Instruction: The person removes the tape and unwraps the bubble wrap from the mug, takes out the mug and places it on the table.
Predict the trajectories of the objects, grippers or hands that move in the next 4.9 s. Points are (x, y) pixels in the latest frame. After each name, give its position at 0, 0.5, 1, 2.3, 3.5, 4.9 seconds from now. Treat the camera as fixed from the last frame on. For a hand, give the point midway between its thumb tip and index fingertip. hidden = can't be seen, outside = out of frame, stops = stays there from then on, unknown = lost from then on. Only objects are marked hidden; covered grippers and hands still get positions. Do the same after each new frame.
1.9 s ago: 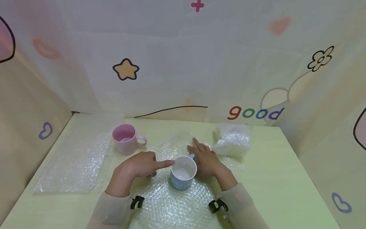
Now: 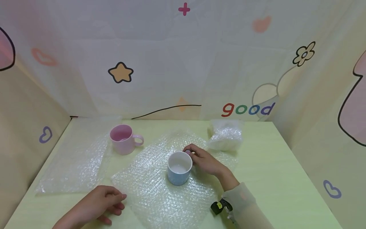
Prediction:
blue mug with white interior: (180, 168) (179, 169) (177, 171) (174, 170) (170, 168) (197, 166)
clear bubble wrap sheet: (173, 186) (172, 187) (169, 187) (167, 187) (162, 187) (155, 179)
left hand: (131, 192) (134, 188) (135, 190) (131, 161) (129, 167) (122, 161)
right hand: (187, 151) (188, 154) (190, 159) (189, 168) (186, 168) (211, 167)

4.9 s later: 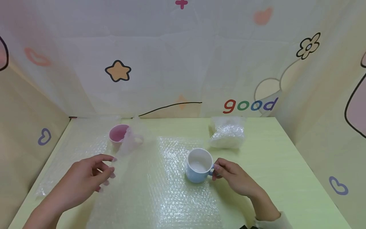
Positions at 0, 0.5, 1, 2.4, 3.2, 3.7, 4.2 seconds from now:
blue mug with white interior: (199, 165) (210, 167) (211, 169) (212, 169) (213, 169) (213, 169) (218, 163)
clear bubble wrap sheet: (156, 180) (147, 180) (153, 180) (173, 183) (176, 180) (178, 181) hidden
left hand: (122, 162) (112, 156) (126, 155) (167, 177) (181, 187) (186, 192) unknown
right hand: (213, 166) (223, 169) (225, 170) (225, 170) (226, 171) (227, 170) (230, 167)

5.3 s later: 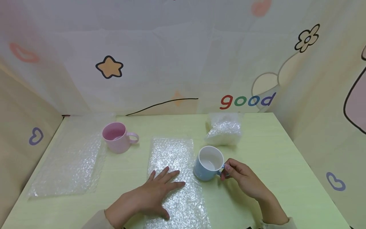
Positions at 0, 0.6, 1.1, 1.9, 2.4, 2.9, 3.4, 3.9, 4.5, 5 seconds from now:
blue mug with white interior: (209, 163) (208, 163) (207, 161) (198, 153) (192, 145) (190, 136) stops
clear bubble wrap sheet: (174, 179) (174, 179) (170, 169) (162, 151) (159, 148) stops
left hand: (180, 196) (179, 195) (172, 183) (164, 163) (159, 159) (159, 158) (159, 158) (163, 157) (183, 152) (222, 133)
right hand: (223, 167) (223, 167) (221, 165) (211, 155) (202, 149) (197, 142) (197, 143) (201, 143) (234, 129) (238, 123)

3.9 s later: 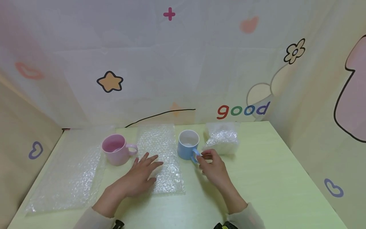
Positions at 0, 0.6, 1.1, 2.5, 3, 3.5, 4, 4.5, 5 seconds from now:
left hand: (163, 166) (182, 161) (219, 141) (224, 139) (225, 139) unknown
right hand: (200, 152) (231, 136) (235, 131) stops

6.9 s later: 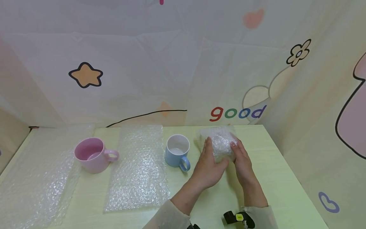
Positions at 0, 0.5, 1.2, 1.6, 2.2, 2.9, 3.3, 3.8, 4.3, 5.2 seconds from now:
bubble-wrapped mug bundle: (220, 143) (220, 143) (220, 143) (221, 143) (221, 144) (226, 165) (221, 182) (199, 201) (176, 208) (190, 208)
right hand: (230, 136) (229, 136) (230, 136) (230, 136) (231, 136) (237, 155) (230, 171) (210, 189) (188, 197) (198, 184)

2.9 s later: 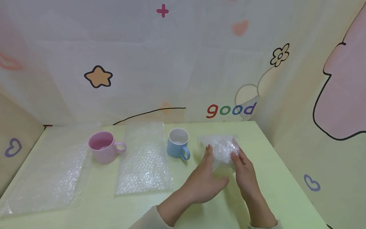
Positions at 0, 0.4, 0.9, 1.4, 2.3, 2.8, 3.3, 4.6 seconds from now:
bubble-wrapped mug bundle: (221, 151) (217, 164) (198, 181) (179, 188) (191, 187) (189, 190) (188, 190) (193, 183)
left hand: (217, 155) (210, 170) (190, 179) (172, 184) (185, 200) (192, 220) (198, 220) (198, 167)
right hand: (231, 143) (225, 155) (208, 171) (189, 179) (197, 167) (190, 169) (190, 168) (204, 168)

